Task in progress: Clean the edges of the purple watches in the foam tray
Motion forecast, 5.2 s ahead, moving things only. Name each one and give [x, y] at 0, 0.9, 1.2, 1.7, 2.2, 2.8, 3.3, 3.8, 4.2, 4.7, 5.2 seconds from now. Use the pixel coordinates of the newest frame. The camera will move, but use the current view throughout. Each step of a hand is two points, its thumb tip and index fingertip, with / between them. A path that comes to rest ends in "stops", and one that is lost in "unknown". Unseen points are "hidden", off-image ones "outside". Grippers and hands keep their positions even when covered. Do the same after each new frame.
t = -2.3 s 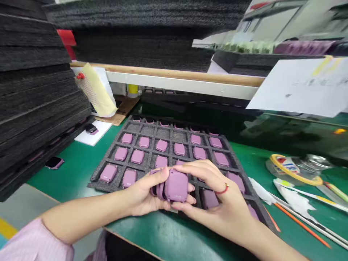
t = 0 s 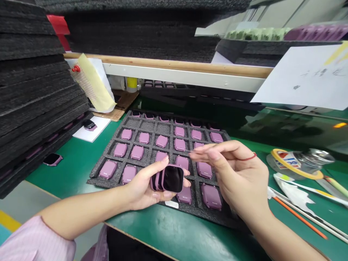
purple smartwatch body: [173, 178] [174, 179] [171, 178] [174, 180] [186, 136] [163, 129] stops
purple smartwatch body: [160, 181] [162, 181] [159, 181] [159, 182] [157, 182] [161, 183] [161, 184] [158, 177] [165, 178] [165, 171] [166, 172]
purple smartwatch body: [154, 182] [155, 183] [154, 184] [154, 183] [152, 184] [151, 186] [151, 187] [151, 179] [156, 183] [153, 177] [154, 175]
left hand: [171, 157]/[184, 175] [171, 157]/[181, 177] [170, 156]/[176, 181] [170, 156]/[176, 181] [171, 156]/[173, 171] [174, 166]/[172, 176] [174, 168]/[172, 175] [175, 174]/[171, 173] [169, 158]/[178, 174] [165, 149]/[171, 168] [165, 147]/[182, 166]
right hand: [207, 148]/[207, 153] [194, 195]/[177, 190] [174, 194]/[166, 180] [172, 191]/[173, 166] [181, 141]/[182, 128] [168, 123]/[169, 119] [172, 129]/[173, 125] [176, 113]/[178, 110] [179, 118]/[176, 124] [166, 177]/[170, 179] [199, 148]/[203, 148]

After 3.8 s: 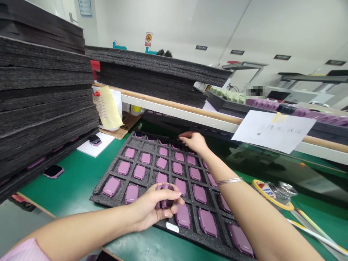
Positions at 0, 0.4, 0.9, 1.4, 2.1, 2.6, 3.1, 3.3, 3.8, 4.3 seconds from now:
purple smartwatch body: [165, 196] [171, 196] [174, 188] [175, 189] [175, 189] [177, 194] [177, 191] [176, 190] [184, 172] [151, 144]
purple smartwatch body: [159, 197] [163, 201] [161, 195] [162, 193] [162, 194] [163, 187] [162, 195] [162, 195] [164, 188] [176, 207]
left hand: [182, 193]/[176, 192] [176, 178]/[182, 194] [172, 170]/[177, 188] [173, 168]/[186, 187] [172, 169]/[183, 190] [180, 177]/[180, 195] [174, 169]/[183, 197] [174, 169]/[183, 194] [194, 195]/[178, 187] [189, 186]/[189, 212]
right hand: [176, 139]/[177, 136] [182, 144]/[178, 149] [173, 196]/[177, 198] [201, 171]/[204, 172] [193, 207]/[178, 203] [168, 206]/[171, 179] [168, 206]/[174, 180] [170, 203]/[173, 179] [179, 174]/[180, 163] [148, 144]/[150, 138]

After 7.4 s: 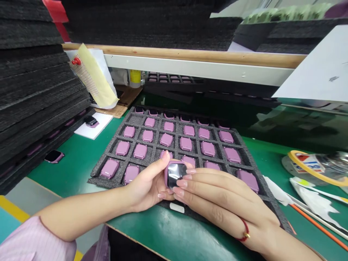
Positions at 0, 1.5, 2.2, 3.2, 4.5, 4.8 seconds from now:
purple smartwatch body: [176, 175] [152, 132] [135, 118] stops
stack of three purple smartwatch bodies: hidden hidden hidden hidden [214, 113] [176, 162]
left hand: [173, 150]/[192, 172] [191, 168]/[185, 192] [204, 188]/[188, 201] [207, 192]/[187, 199] [205, 187]/[189, 194] [168, 145]/[183, 157]
right hand: [205, 201]/[176, 190] [149, 137]/[152, 127] [164, 122]/[165, 115] [178, 116]/[178, 113] [206, 118]/[207, 111] [170, 169]/[168, 144]

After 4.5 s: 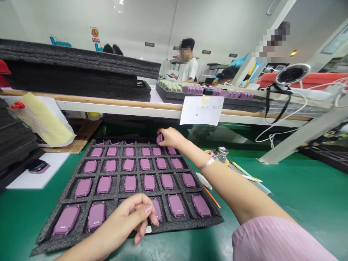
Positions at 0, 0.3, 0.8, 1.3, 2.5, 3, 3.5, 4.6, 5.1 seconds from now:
stack of three purple smartwatch bodies: [160, 138] [136, 186] [142, 197] [142, 198] [134, 195] [134, 195] [134, 196] [133, 196] [135, 200]
left hand: [157, 200]/[151, 212] [128, 174]/[142, 180] [136, 179]/[151, 185] [146, 191]/[153, 194] [155, 208]/[146, 191] [154, 209]/[144, 190] [155, 205]/[145, 189] [156, 208]/[148, 190] [160, 217]/[155, 193]
right hand: [156, 143]/[156, 137] [133, 194]/[128, 173] [134, 214]/[129, 175] [134, 213]/[130, 174] [141, 199]/[126, 181] [142, 195]/[127, 183] [142, 194]/[128, 184] [138, 192]/[126, 185] [139, 181]/[123, 190]

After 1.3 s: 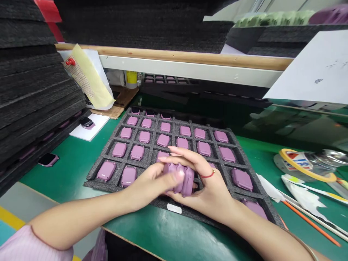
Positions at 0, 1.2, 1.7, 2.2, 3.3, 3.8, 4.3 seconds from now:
stack of three purple smartwatch bodies: [179, 178] [169, 171] [169, 172] [168, 172] [168, 172] [171, 178] [173, 179]
left hand: [190, 174]/[191, 177] [195, 194]/[184, 172] [192, 195]/[180, 169] [194, 191]/[181, 169] [196, 195]/[186, 171] [201, 208]/[195, 177] [197, 203]/[184, 168]
right hand: [165, 188]/[170, 148] [178, 179]/[163, 154] [180, 176]/[163, 156] [180, 174]/[163, 158] [175, 170]/[160, 158] [181, 159]/[158, 162] [199, 146]/[173, 145]

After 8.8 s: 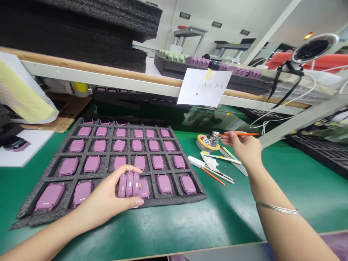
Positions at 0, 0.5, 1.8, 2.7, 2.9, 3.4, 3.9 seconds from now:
stack of three purple smartwatch bodies: [129, 185] [127, 180] stops
orange cleaning stick: [240, 134] [167, 151] [148, 174] [150, 174] [150, 176] [146, 175] [149, 178]
left hand: [143, 199]/[138, 174] [143, 198]/[136, 171] [141, 192]/[135, 169] stops
right hand: [220, 132]/[222, 132] [164, 146]/[159, 150] [137, 181]/[136, 185] [138, 180]/[137, 184] [136, 182]/[137, 187] stops

